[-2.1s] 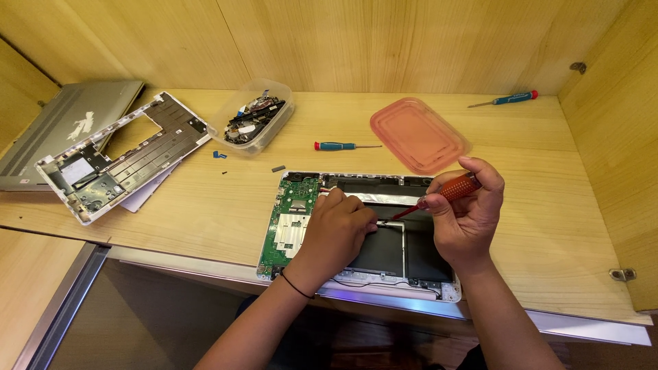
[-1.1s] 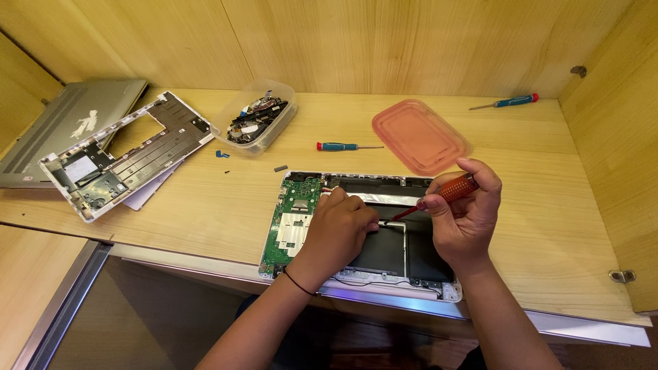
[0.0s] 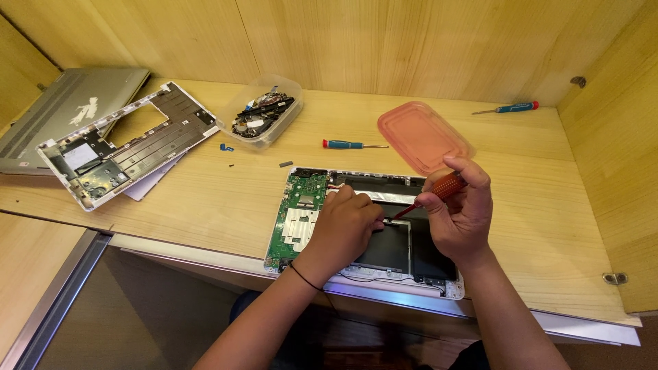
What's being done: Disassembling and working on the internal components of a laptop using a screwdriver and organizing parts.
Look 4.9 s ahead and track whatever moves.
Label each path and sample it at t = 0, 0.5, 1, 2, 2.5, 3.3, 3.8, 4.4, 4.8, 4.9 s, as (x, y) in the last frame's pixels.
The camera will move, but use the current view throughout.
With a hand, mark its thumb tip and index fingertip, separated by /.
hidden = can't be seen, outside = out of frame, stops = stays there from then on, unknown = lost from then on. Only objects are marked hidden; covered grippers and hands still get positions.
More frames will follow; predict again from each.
red-handled screwdriver: (436, 192) (447, 190) (449, 192) (462, 191) (466, 191) (468, 194) (467, 191) (475, 190) (481, 189) (483, 188)
right hand: (420, 196)/(447, 162) (433, 194)/(466, 159) (439, 192)/(473, 160) (464, 185)/(498, 164) (470, 189)/(504, 166) (466, 196)/(503, 172) (461, 189)/(501, 168) (472, 184)/(512, 165) (478, 182)/(518, 165) (479, 182)/(519, 164)

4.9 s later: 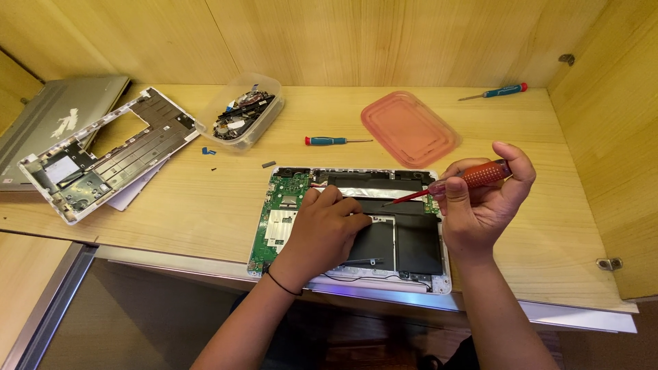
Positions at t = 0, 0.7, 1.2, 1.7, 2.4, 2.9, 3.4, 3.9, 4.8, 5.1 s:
red-handled screwdriver: (459, 181) (458, 179) (457, 179) (445, 180) (428, 185) (423, 188) (417, 189) (418, 189) (399, 183) (393, 182)
right hand: (453, 174)/(494, 153) (454, 174)/(495, 152) (451, 171)/(490, 151) (439, 174)/(477, 146) (416, 184)/(450, 151) (408, 190)/(440, 155) (404, 193)/(432, 156) (404, 194)/(434, 155) (386, 184)/(406, 143) (380, 183)/(396, 141)

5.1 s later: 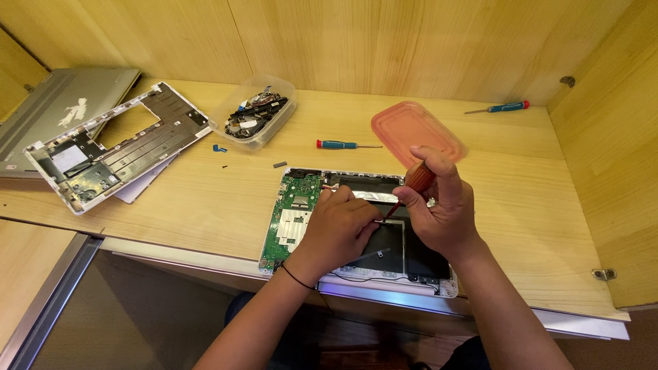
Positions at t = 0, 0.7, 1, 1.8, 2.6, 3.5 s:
red-handled screwdriver: (412, 186) (393, 177) (387, 189) (424, 185) (505, 339) (522, 337)
left hand: (374, 224)/(379, 219) (398, 192)/(389, 186) (400, 203)/(394, 191) (375, 227)/(380, 218) (377, 288)/(376, 286) (363, 291)/(362, 262)
right hand: (398, 187)/(417, 147) (386, 184)/(379, 164) (380, 190)/(392, 181) (436, 175)/(434, 171) (485, 341)/(594, 333) (503, 327)/(640, 349)

